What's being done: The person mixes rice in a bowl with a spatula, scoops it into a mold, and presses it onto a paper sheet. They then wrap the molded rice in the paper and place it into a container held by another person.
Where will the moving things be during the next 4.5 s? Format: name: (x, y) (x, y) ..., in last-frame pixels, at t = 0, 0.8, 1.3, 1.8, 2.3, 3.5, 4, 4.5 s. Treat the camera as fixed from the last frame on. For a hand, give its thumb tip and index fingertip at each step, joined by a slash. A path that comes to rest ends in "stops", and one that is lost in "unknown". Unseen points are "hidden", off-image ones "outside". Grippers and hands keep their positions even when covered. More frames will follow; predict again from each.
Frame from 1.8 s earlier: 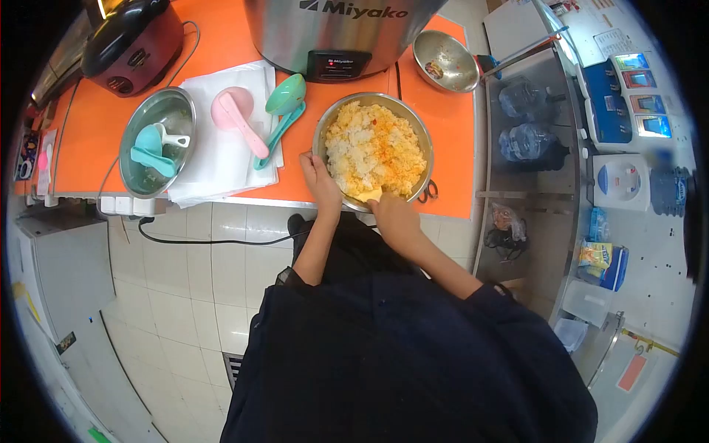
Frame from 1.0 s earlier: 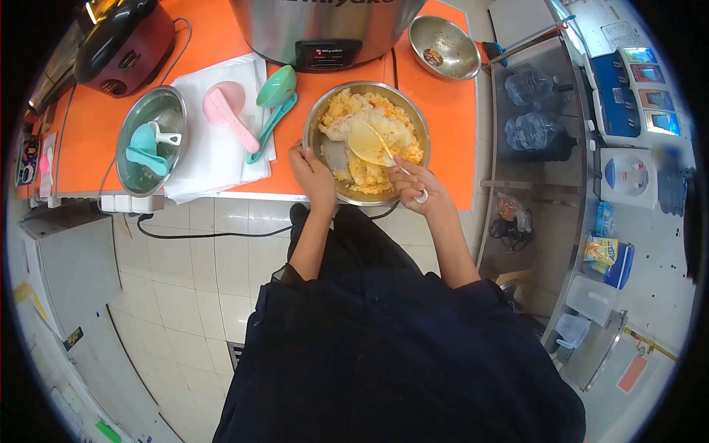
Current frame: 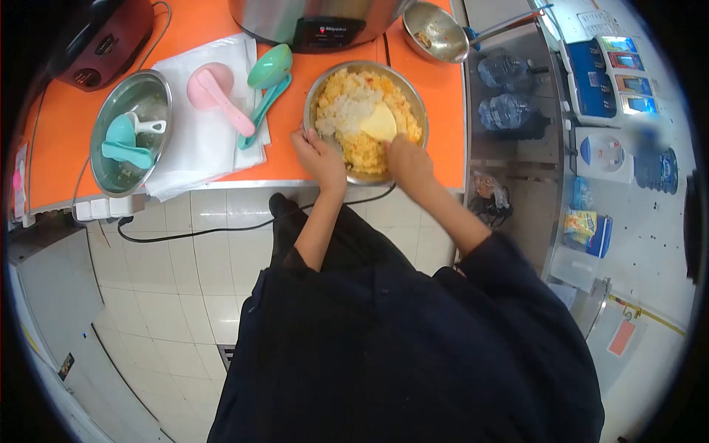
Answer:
cream plastic rice spatula: (382, 126) (389, 132) (373, 153) (370, 143) (419, 102) (354, 116) (386, 119) (372, 122)
steel bowl of yellow rice: (366, 122) (365, 122) (364, 121) (364, 120) (365, 118) (365, 109) (362, 113) (358, 109)
left hand: (309, 130)/(309, 130) (306, 129)/(307, 132) (306, 128)/(305, 128) (305, 128)/(306, 129) (301, 123)/(295, 116) (301, 105)/(303, 93) (299, 108)/(303, 97) (302, 109)/(297, 94)
right hand: (383, 147)/(399, 151) (397, 156)/(401, 157) (379, 172)/(388, 173) (380, 165)/(383, 167) (439, 111)/(450, 99) (394, 142)/(389, 125) (422, 142)/(425, 137) (388, 132)/(404, 131)

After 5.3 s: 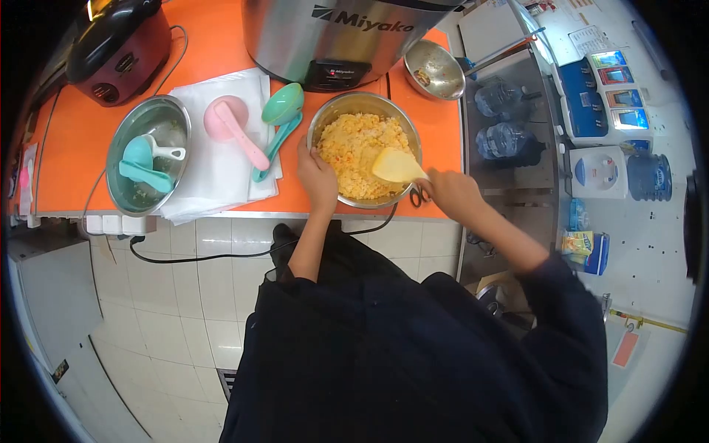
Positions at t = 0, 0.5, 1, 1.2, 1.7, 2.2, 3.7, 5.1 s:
cream plastic rice spatula: (401, 167) (388, 141) (370, 144) (374, 161) (372, 133) (369, 139) (411, 178) (389, 120)
right hand: (416, 186)/(432, 193) (398, 133)/(414, 139) (380, 150)/(395, 169) (391, 178)/(392, 178) (386, 141)/(392, 141) (379, 145)/(389, 145) (423, 172)/(438, 170) (412, 129)/(421, 147)

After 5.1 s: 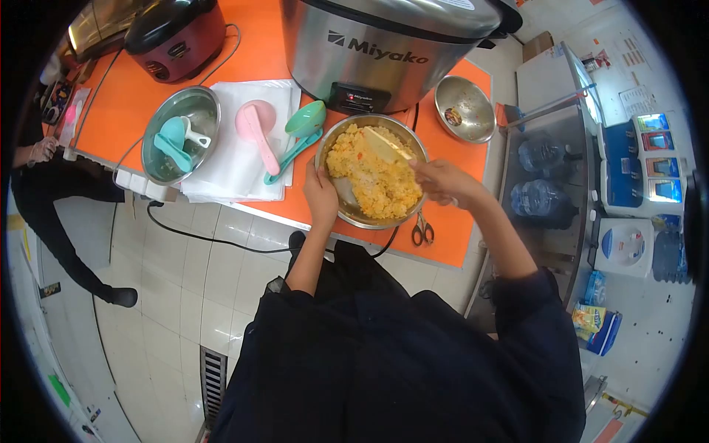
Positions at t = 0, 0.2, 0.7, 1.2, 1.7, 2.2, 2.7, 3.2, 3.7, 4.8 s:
cream plastic rice spatula: (390, 151) (391, 169) (380, 192) (371, 201) (374, 164) (385, 196) (364, 191) (400, 209) (386, 202) (407, 145)
right hand: (412, 163)/(419, 183) (397, 191)/(407, 196) (395, 191)/(417, 198) (385, 211)/(396, 222) (375, 171)/(391, 187) (402, 196)/(419, 207) (374, 207)/(386, 211) (408, 220)/(414, 220) (391, 202)/(402, 207) (421, 161)/(429, 163)

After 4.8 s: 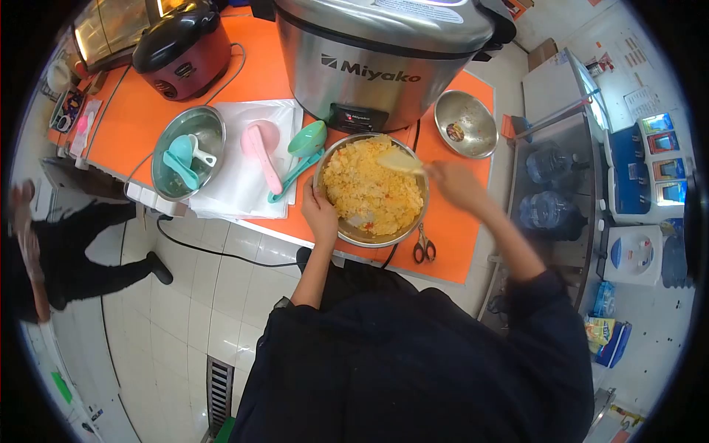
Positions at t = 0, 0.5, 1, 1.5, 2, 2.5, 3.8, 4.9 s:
cream plastic rice spatula: (404, 164) (371, 210) (366, 180) (355, 197) (419, 170) (366, 153) (390, 178) (378, 191)
right hand: (419, 179)/(428, 181) (374, 228)/(385, 235) (364, 198)/(376, 208) (361, 206)/(376, 210) (432, 179)/(443, 179) (389, 156)/(392, 146) (400, 184)/(421, 184) (369, 223)/(371, 223)

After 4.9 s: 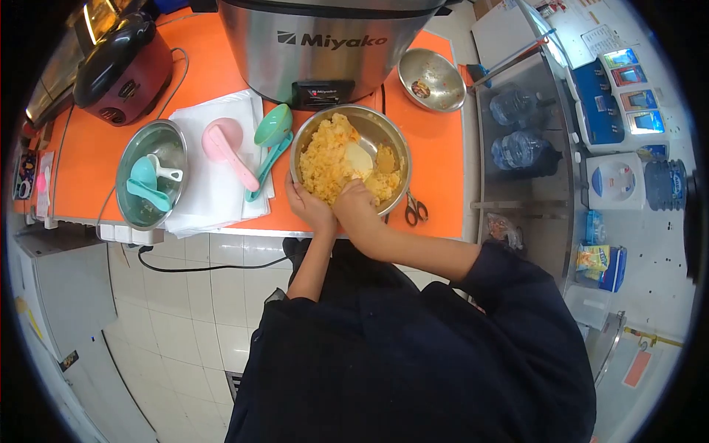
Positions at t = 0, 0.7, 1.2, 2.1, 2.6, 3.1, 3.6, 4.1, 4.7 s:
cream plastic rice spatula: (358, 163) (359, 188) (375, 187) (402, 146) (413, 148) stops
steel bowl with water and utensils: (152, 174) (152, 174) (152, 174) (152, 174) (152, 174) (145, 171) (126, 165) stops
pink rice mold: (226, 146) (226, 146) (226, 146) (226, 146) (226, 146) (226, 146) (226, 146) (221, 137) (198, 72)
left hand: (295, 183)/(293, 169) (297, 180)/(294, 166) (297, 181)/(291, 169) (303, 180)/(296, 167) (251, 219)/(240, 206) (148, 207)/(160, 196) (107, 216)/(114, 211) (187, 228)/(190, 215) (190, 203)/(193, 183)
right hand: (358, 198)/(360, 198) (379, 206)/(396, 205) (397, 198)/(416, 194) (414, 147)/(409, 128) (449, 269)/(450, 268) (354, 267)/(348, 256) (255, 243)/(260, 242) (221, 160)/(230, 150) (192, 89)/(198, 79)

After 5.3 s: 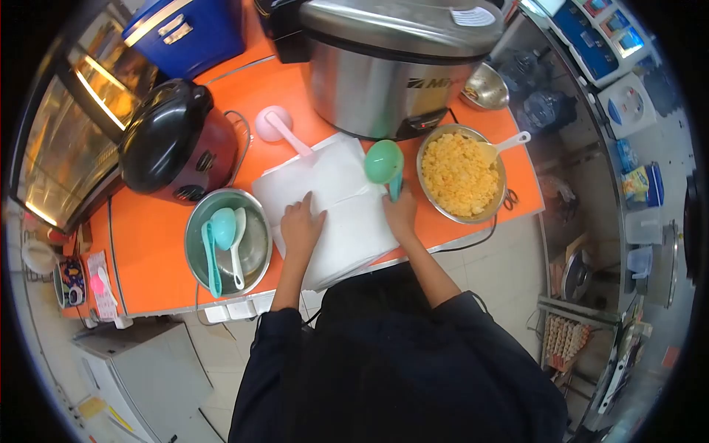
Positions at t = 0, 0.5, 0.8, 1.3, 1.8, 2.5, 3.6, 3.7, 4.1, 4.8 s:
cream plastic rice spatula: (498, 147) (498, 147) (498, 147) (498, 147) (498, 147) (498, 147) (498, 147) (498, 147) (498, 147) (514, 161)
green rice mold with teal handle: (385, 168) (480, 177) (475, 185) (445, 190) (462, 192) (482, 189) (475, 194) (483, 192) (468, 181) (453, 177)
white paper sheet: (332, 216) (334, 200) stops
left hand: (326, 219)/(311, 195) (339, 211)/(322, 185) (421, 169)/(414, 153) (415, 168)/(415, 148) (410, 170)/(412, 148) (410, 164)/(417, 150) (412, 168)/(408, 152) (429, 171)/(428, 165) (465, 212)/(460, 217) (448, 207)/(441, 212)
right hand: (389, 196)/(397, 184) (500, 184)/(496, 186) (491, 183)/(495, 192) (460, 184)/(464, 195) (479, 182)/(483, 194) (499, 197)/(500, 200) (485, 198)/(490, 206) (487, 202)/(488, 213) (466, 194)/(445, 196) (520, 174)/(527, 180)

